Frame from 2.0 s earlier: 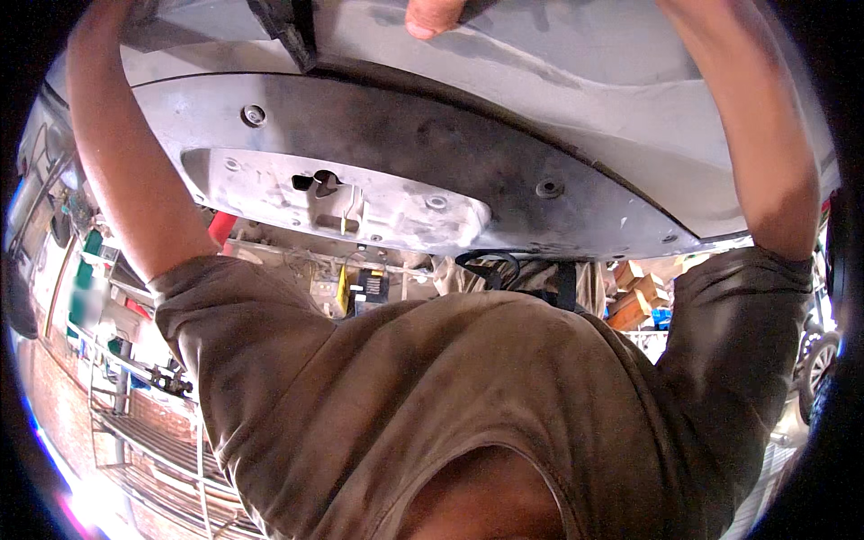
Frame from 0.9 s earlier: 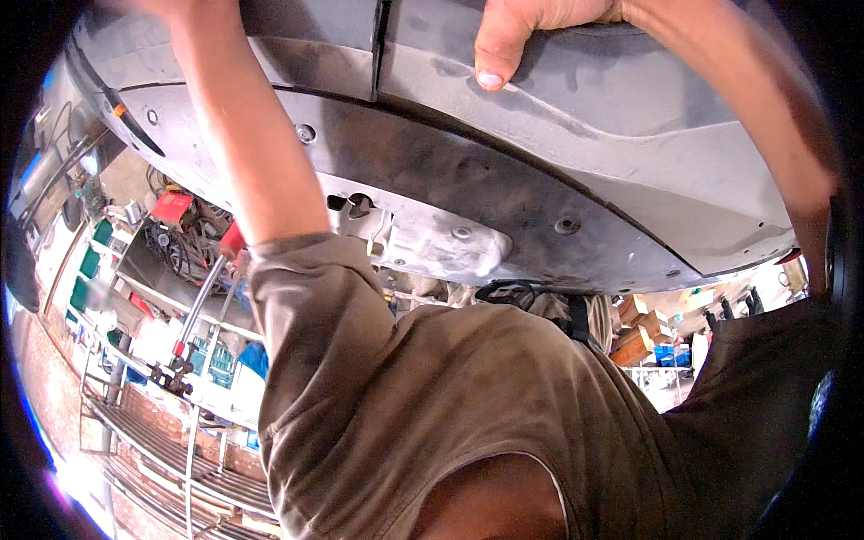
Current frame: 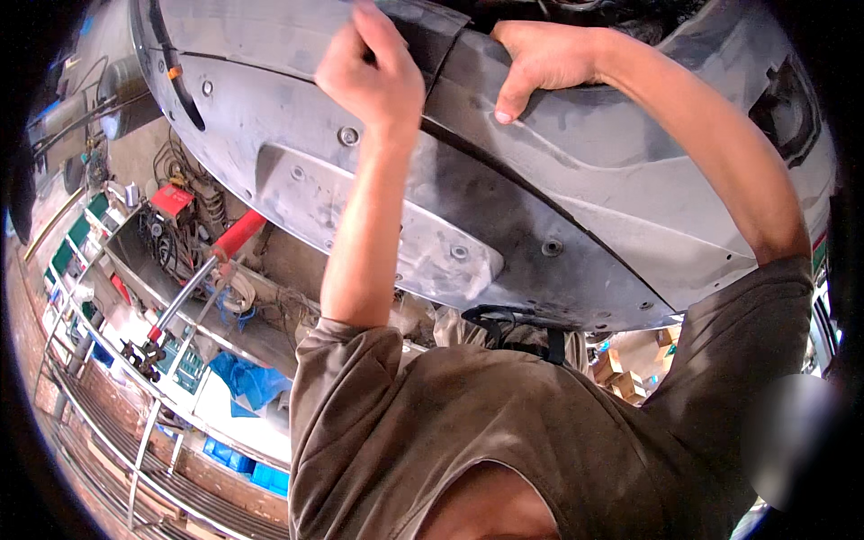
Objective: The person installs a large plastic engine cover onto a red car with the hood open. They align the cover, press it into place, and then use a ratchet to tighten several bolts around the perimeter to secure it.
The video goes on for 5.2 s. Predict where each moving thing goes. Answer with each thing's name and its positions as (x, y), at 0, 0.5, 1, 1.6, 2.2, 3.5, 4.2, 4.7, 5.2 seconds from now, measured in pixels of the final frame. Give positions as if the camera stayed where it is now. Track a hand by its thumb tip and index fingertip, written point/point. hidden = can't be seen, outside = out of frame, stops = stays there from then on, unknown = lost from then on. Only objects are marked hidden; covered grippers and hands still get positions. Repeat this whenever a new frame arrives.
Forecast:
large grey plastic engine cover: (648, 155) (636, 160) (671, 160) (707, 206) (703, 184) (741, 192) (732, 196) (720, 166) (721, 170)
left hand: (383, 2)/(397, 30) outside/(418, 38) outside/(433, 17) (494, 12)/(462, 30) (496, 12)/(456, 14) (493, 11)/(460, 22) (500, 18)/(463, 26) (495, 18)/(461, 27) (490, 17)/(462, 27)
right hand: (504, 118)/(492, 77) (480, 95)/(513, 64) (467, 90)/(509, 43) (469, 92)/(503, 43) (725, 291)/(734, 295) (688, 29)/(766, 42) (675, 28)/(758, 36) unknown

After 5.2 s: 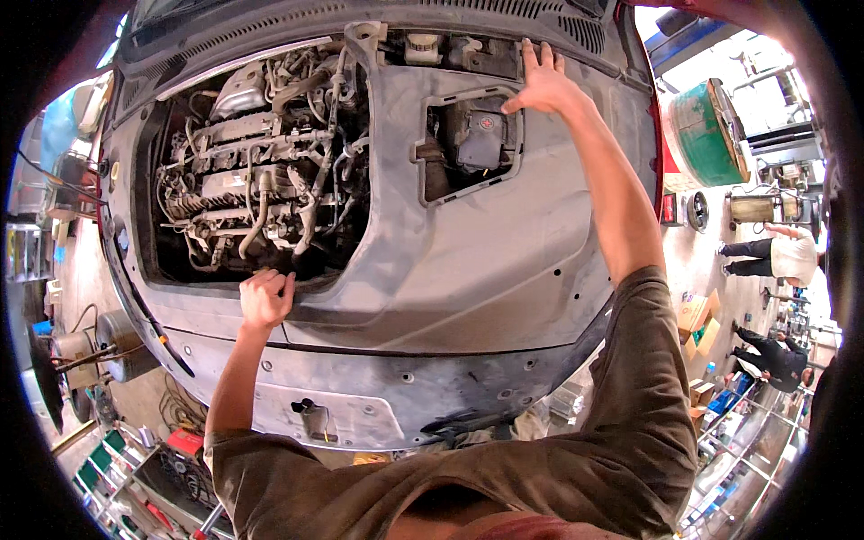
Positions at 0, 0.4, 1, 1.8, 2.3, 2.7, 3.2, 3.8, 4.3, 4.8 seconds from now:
large grey plastic engine cover: (479, 236) (471, 242) (465, 242) (478, 246) (471, 243) (485, 246) (471, 300) stops
left hand: (290, 275)/(279, 290) (292, 274)/(282, 289) (294, 275)/(283, 290) (289, 274)/(280, 290) (288, 273)/(279, 288) (291, 270)/(281, 283) (311, 255)/(298, 265) (333, 242)/(320, 237) (325, 225)/(317, 223) (321, 216)/(312, 204)
right hand: (509, 100)/(530, 40) (523, 99)/(529, 51) (524, 103)/(527, 83) (511, 102)/(511, 91) (443, 109)/(445, 88) (368, 165)/(385, 115) (526, 282)/(537, 252) (350, 272)/(348, 250) (336, 262)/(353, 251) unknown

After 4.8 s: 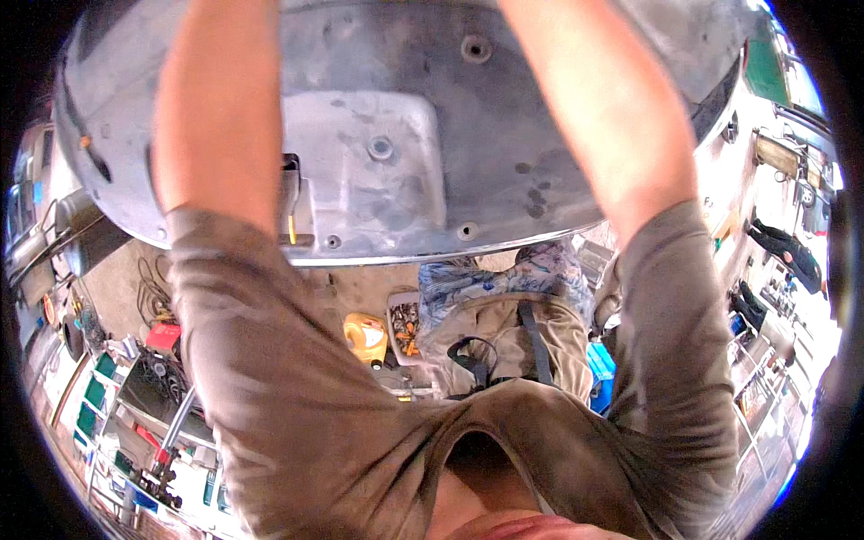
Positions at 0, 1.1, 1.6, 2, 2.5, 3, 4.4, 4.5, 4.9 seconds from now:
handful of small black fasteners: hidden hidden hidden hidden (419, 139) (456, 186) (399, 143) (403, 147) (408, 125)
left hand: outside outside outside outside (391, 100)/(419, 96) (430, 125)/(497, 105) (402, 96)/(401, 124) (406, 100)/(404, 128) (410, 84)/(412, 104)

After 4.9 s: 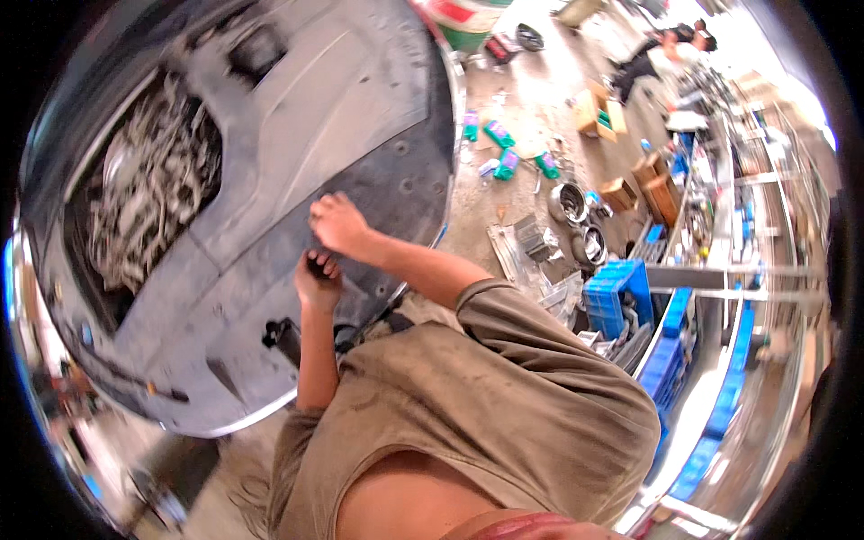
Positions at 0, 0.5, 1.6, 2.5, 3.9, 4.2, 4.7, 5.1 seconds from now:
handful of small black fasteners: (317, 267) (302, 263) (307, 254) (299, 272) (286, 252) (281, 240) (287, 239) (261, 249)
left hand: (305, 251)/(312, 258) (292, 253)/(301, 244) (288, 245)/(300, 229) (286, 264)/(292, 256) (269, 241)/(278, 244) (265, 229)/(276, 235) (270, 223)/(286, 233) (243, 237)/(260, 244)
right hand: (320, 228)/(322, 226) (314, 272)/(307, 264) (314, 250)/(304, 243) (305, 268)/(302, 262) (306, 204)/(318, 197) (313, 206)/(324, 195) (307, 215)/(310, 204) (296, 203)/(304, 194)

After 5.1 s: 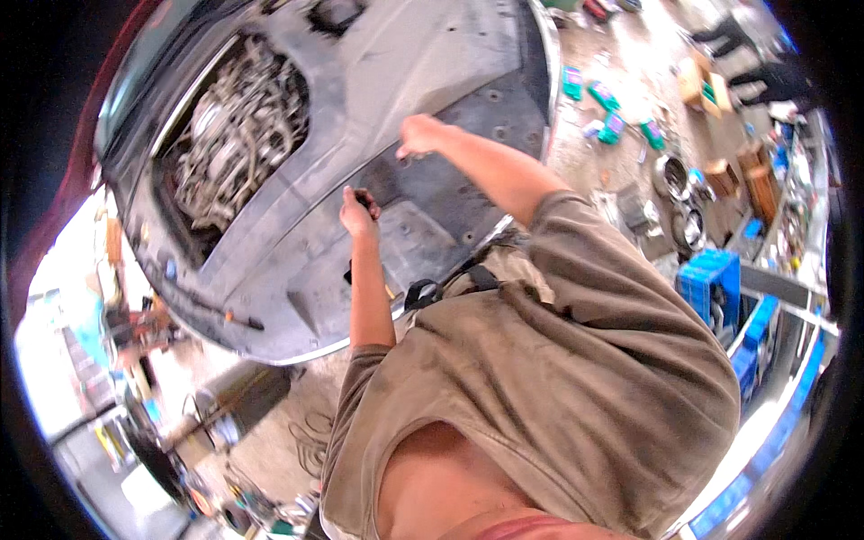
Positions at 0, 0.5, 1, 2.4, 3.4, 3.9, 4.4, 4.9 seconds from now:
handful of small black fasteners: (363, 200) (511, 237) (653, 271) (655, 142) outside outside outside hidden
left hand: (345, 188)/(362, 195) (518, 206)/(510, 228) (666, 263)/(666, 271) (658, 131)/(661, 141) outside outside outside outside
right hand: (401, 157)/(409, 148) (561, 267)/(563, 265) (588, 376)/(581, 378) (787, 205)/(784, 192) outside unknown

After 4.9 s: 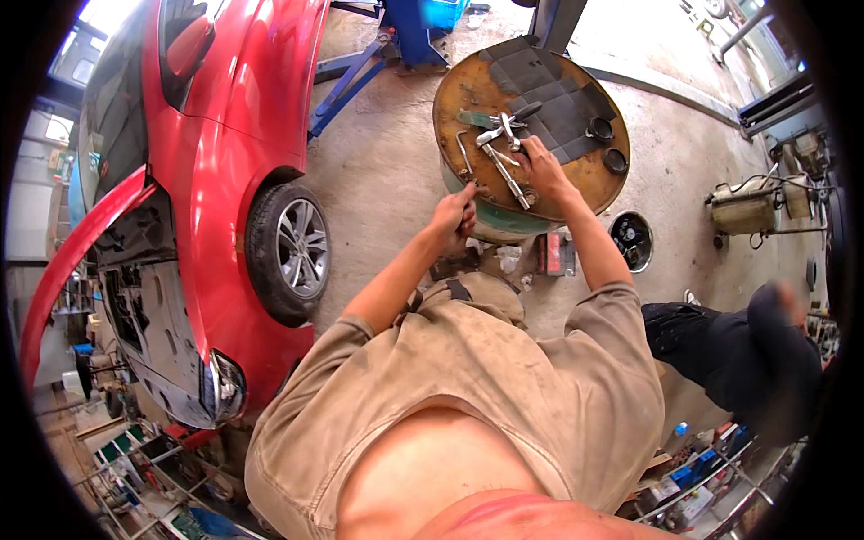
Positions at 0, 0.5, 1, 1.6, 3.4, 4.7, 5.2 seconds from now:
chrome ratchet wrench: (506, 175) (480, 174) (453, 189) (394, 239) (242, 366) (159, 376) (161, 381)
dark socket extension: hidden (514, 201) (495, 202) (490, 217) (219, 372) hidden hidden
left hand: (470, 183)/(484, 199) (492, 188)/(497, 194) (467, 195)/(468, 207) (409, 245)/(417, 235) (252, 435)/(252, 431) (162, 380)/(167, 385) (162, 380)/(166, 386)
right hand: (516, 157)/(519, 148) (504, 206)/(508, 188) (479, 215)/(484, 197) (478, 222)/(478, 205) (220, 379)/(221, 380) (143, 382)/(150, 383) (145, 388)/(152, 389)

